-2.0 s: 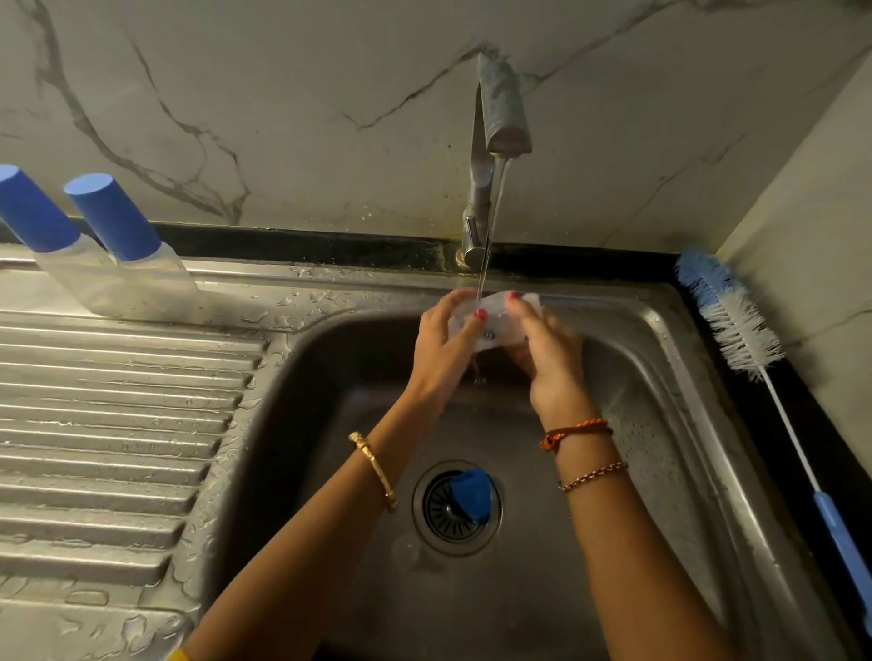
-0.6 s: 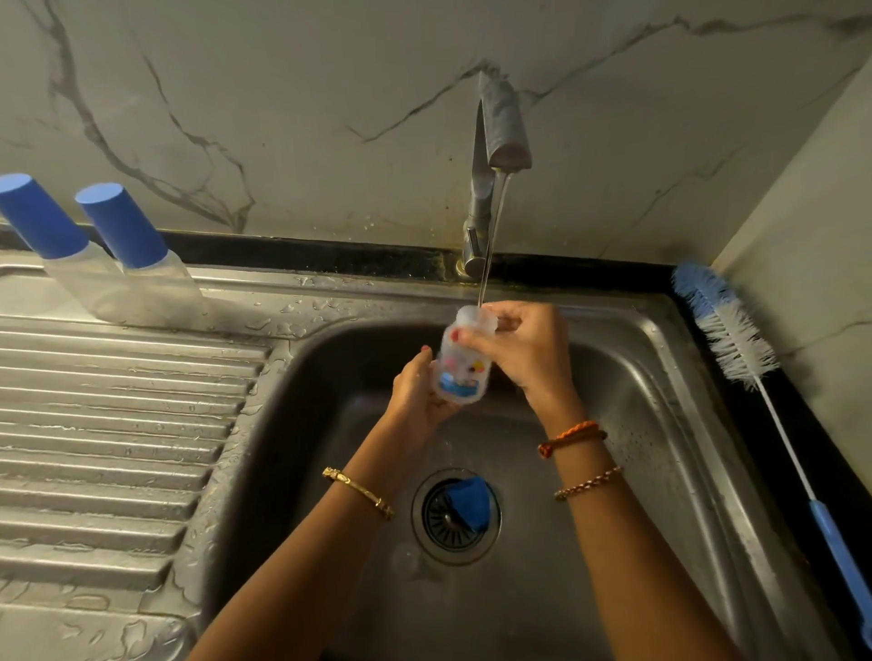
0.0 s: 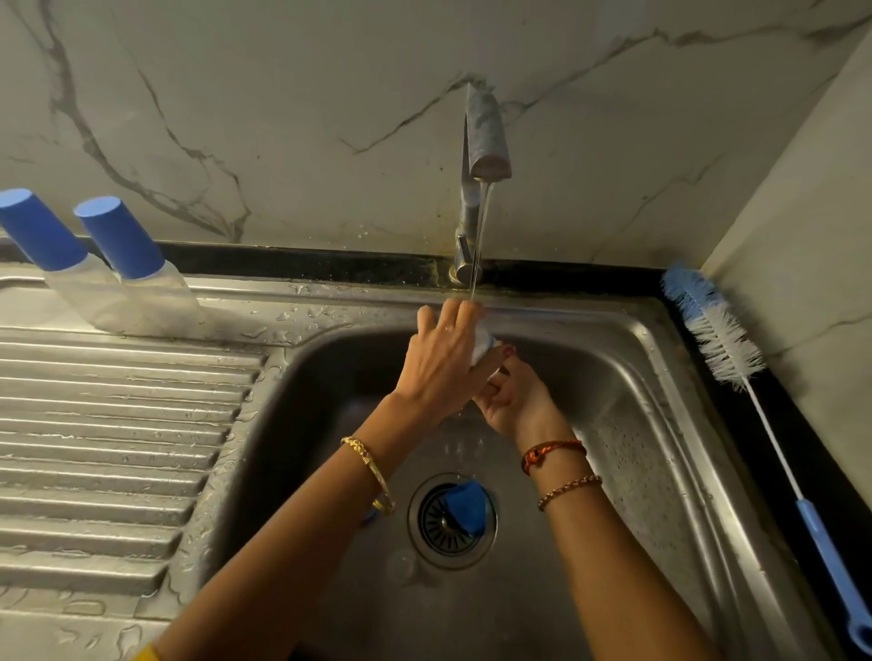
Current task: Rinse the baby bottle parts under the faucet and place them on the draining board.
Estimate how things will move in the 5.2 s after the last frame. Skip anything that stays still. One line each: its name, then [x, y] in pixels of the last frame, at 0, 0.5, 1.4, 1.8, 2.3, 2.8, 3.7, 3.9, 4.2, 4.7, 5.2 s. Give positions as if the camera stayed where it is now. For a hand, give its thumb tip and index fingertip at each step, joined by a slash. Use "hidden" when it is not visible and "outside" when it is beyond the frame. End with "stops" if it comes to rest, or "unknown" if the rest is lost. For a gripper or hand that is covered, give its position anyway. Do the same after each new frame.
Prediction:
clear baby bottle with colorful print: [482, 346] [448, 324] [446, 321] [483, 355] [477, 375] [476, 404] outside outside outside outside outside
left hand: [502, 342]/[479, 295] [430, 304]/[424, 304] [421, 317]/[441, 319] [486, 345]/[461, 318] [499, 381]/[466, 327] [476, 379]/[468, 362] outside outside outside outside outside
right hand: [491, 340]/[470, 352] [482, 311]/[481, 318] [451, 303]/[476, 268] [512, 367]/[498, 362] [479, 413]/[471, 401] [494, 384]/[476, 411] outside outside outside outside outside

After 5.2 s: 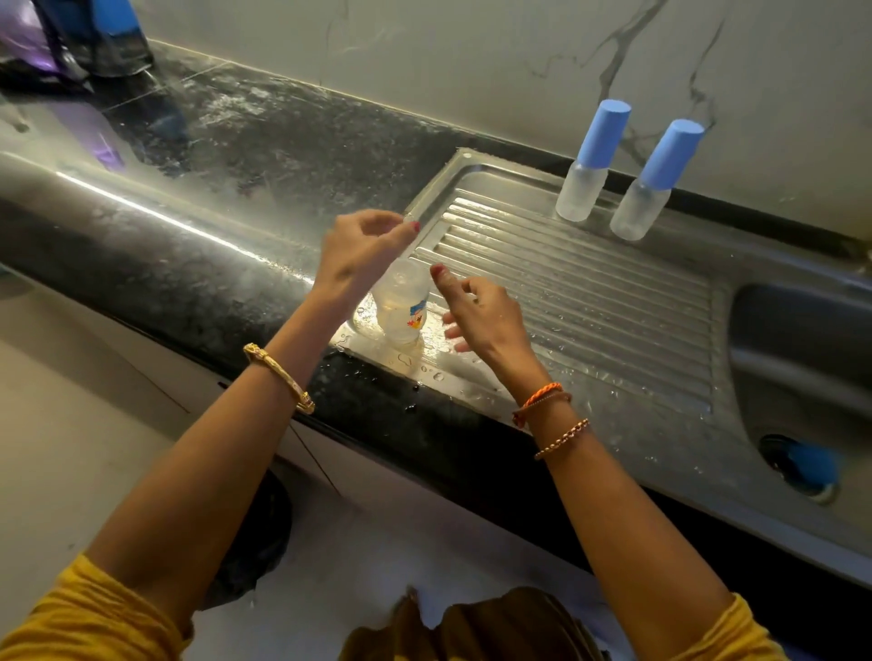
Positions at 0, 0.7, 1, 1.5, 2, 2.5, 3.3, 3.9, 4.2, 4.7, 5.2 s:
blue screw ring: [714, 425] [714, 425] [716, 427] [718, 431] outside outside outside outside outside outside outside
left hand: [416, 221]/[411, 223] [830, 383]/[833, 378] [788, 425]/[765, 417] [720, 412]/[697, 411] outside outside outside outside outside outside outside
right hand: [432, 261]/[440, 290] [857, 389]/[841, 369] [803, 476]/[777, 450] [746, 422]/[725, 409] outside outside outside outside outside outside outside

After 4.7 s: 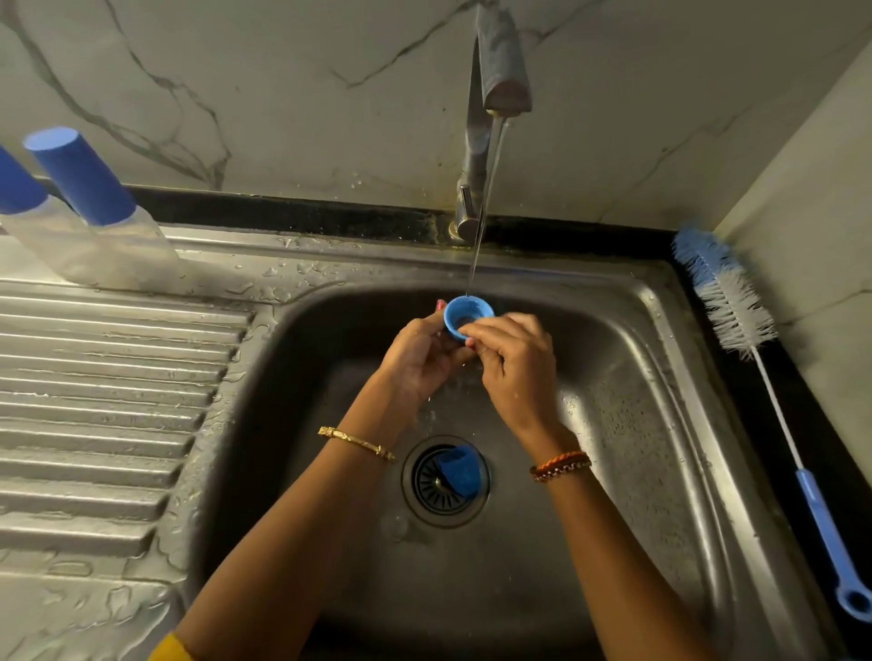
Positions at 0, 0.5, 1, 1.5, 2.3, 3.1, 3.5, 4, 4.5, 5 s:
blue screw ring: [469, 318] [463, 319] [485, 302] [477, 320] [235, 438] outside outside outside hidden hidden
clear bottle nipple: [395, 526] [395, 526] [395, 526] [395, 526] [395, 526] [395, 526] [395, 526] [395, 526] [394, 523] [468, 335]
left hand: [450, 304]/[474, 314] [457, 309]/[477, 317] [473, 289]/[479, 286] [470, 322]/[458, 308] [188, 438]/[205, 417] outside outside [250, 481]/[269, 462] [389, 437]/[385, 437] [435, 342]/[432, 334]
right hand: [475, 337]/[465, 321] [477, 312]/[467, 304] [494, 306]/[486, 297] [464, 296]/[469, 288] [216, 465]/[252, 387] outside outside [355, 467]/[338, 444] [395, 512]/[397, 497] [466, 346]/[476, 328]

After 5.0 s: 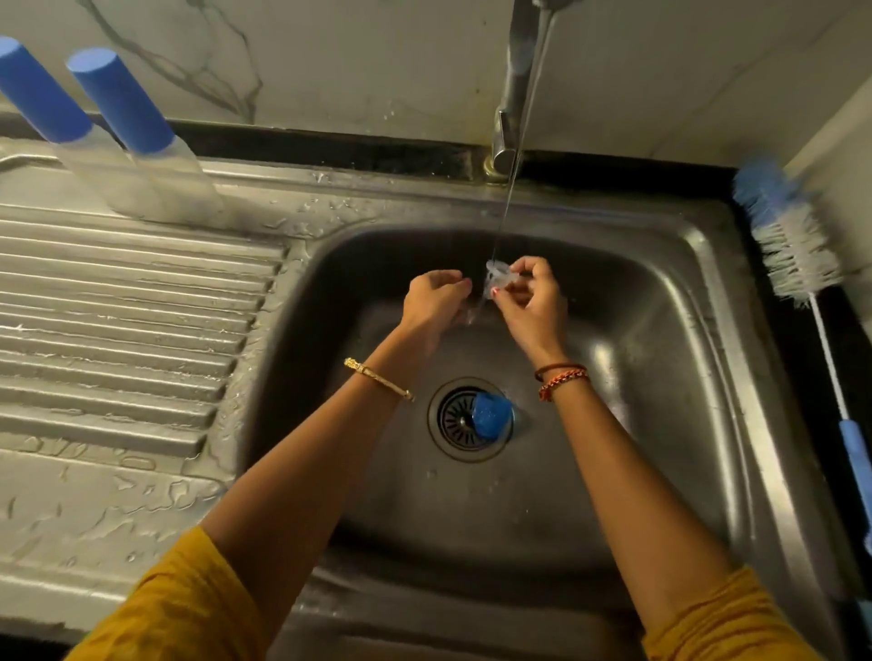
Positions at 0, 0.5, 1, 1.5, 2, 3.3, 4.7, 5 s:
clear bottle nipple: [499, 277] [489, 240] [503, 237] [515, 223] [504, 213] [502, 208] [505, 208] [514, 219]
left hand: [465, 282]/[462, 275] [486, 230]/[500, 239] [496, 225]/[507, 234] [500, 211]/[510, 224] [491, 206]/[503, 213] [493, 203]/[498, 202] [501, 228]/[516, 212] [502, 224]/[499, 224]
right hand: [496, 287]/[508, 270] [487, 248]/[492, 234] [493, 255]/[485, 248] [495, 227]/[504, 225] [494, 221]/[489, 215] [495, 204]/[511, 211] [498, 219]/[501, 195] [509, 220]/[500, 217]

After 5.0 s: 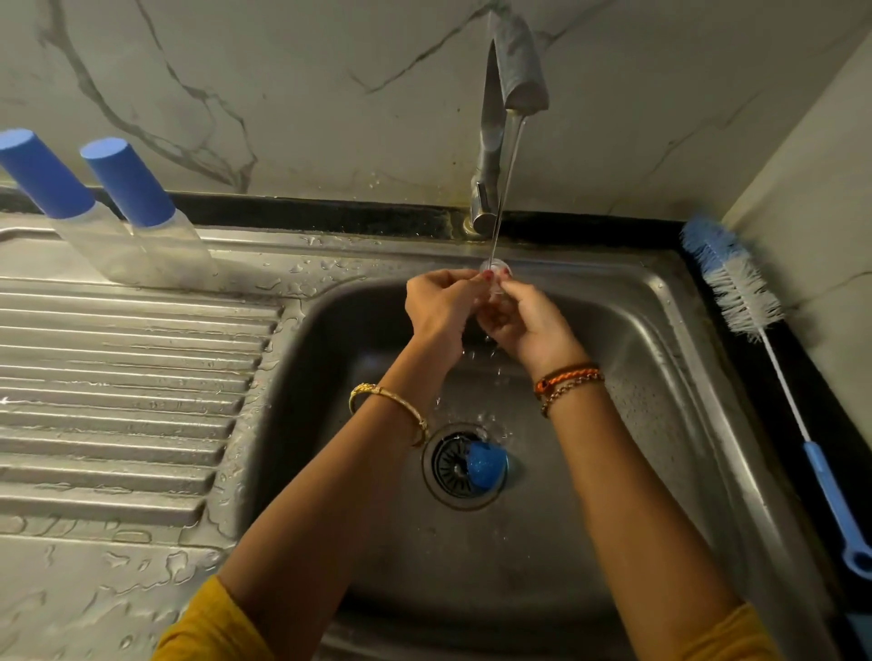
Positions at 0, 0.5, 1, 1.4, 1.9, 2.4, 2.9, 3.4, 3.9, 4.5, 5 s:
clear bottle nipple: [496, 274] [498, 302] [503, 388] [508, 454] [168, 425] outside outside outside outside hidden hidden
blue bottle cap: [486, 465] [486, 465] [486, 465] [486, 465] [486, 465] [486, 465] [486, 465] [486, 465] [479, 463] [464, 336] [469, 292]
left hand: [485, 278]/[483, 278] [481, 321]/[485, 315] [451, 409]/[450, 400] [431, 420]/[426, 393] [109, 405]/[134, 399] outside outside [340, 452]/[357, 433] [442, 434]/[448, 441] [428, 328]/[431, 320] [452, 272]/[469, 271]
right hand: [492, 275]/[483, 273] [484, 308]/[505, 278] [523, 420]/[531, 406] [509, 442]/[506, 423] [139, 453]/[168, 400] outside outside [439, 440]/[432, 420] [478, 478]/[480, 450] [473, 337]/[466, 319] [469, 287]/[462, 275]

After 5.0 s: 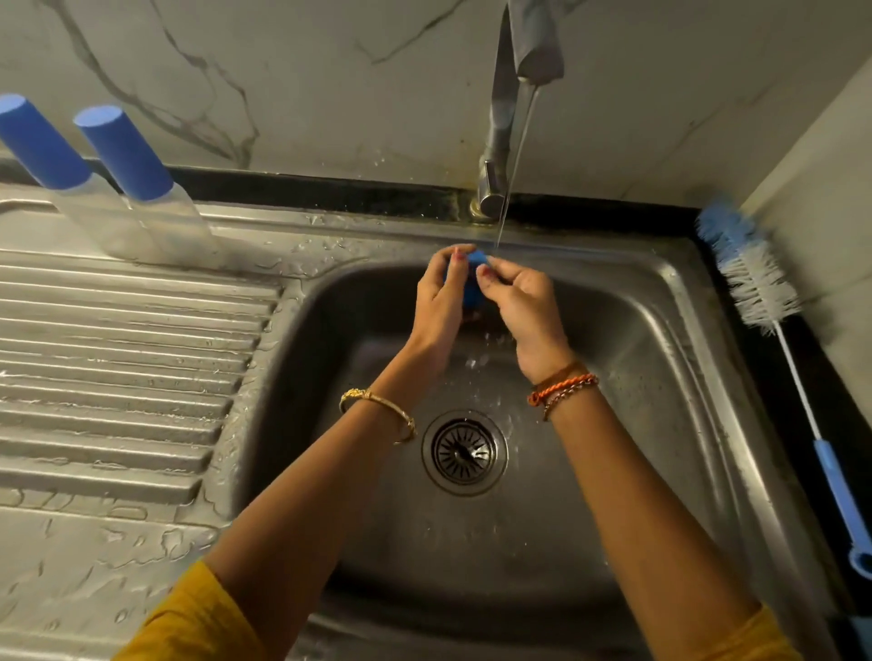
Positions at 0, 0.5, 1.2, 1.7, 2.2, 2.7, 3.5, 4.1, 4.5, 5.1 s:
blue bottle cap: [474, 277] [477, 271] [479, 271] [485, 270] [492, 273] [502, 284] [504, 270] [477, 261] [494, 237] [507, 260]
left hand: [457, 255]/[475, 254] [449, 229]/[480, 250] [466, 265]/[487, 285] [468, 249]/[497, 259] [462, 259]/[507, 267] [486, 260]/[490, 259] [468, 251]/[494, 264] [462, 260]/[487, 262] [453, 266]/[492, 270] [487, 240]/[487, 235]
right hand: [474, 271]/[467, 258] [473, 268]/[466, 275] [486, 270]/[477, 279] [480, 252]/[484, 250] [480, 279]/[487, 265] [515, 274]/[499, 280] [481, 265]/[495, 255] [455, 261]/[469, 249] [473, 231]/[490, 243] [508, 228]/[491, 257]

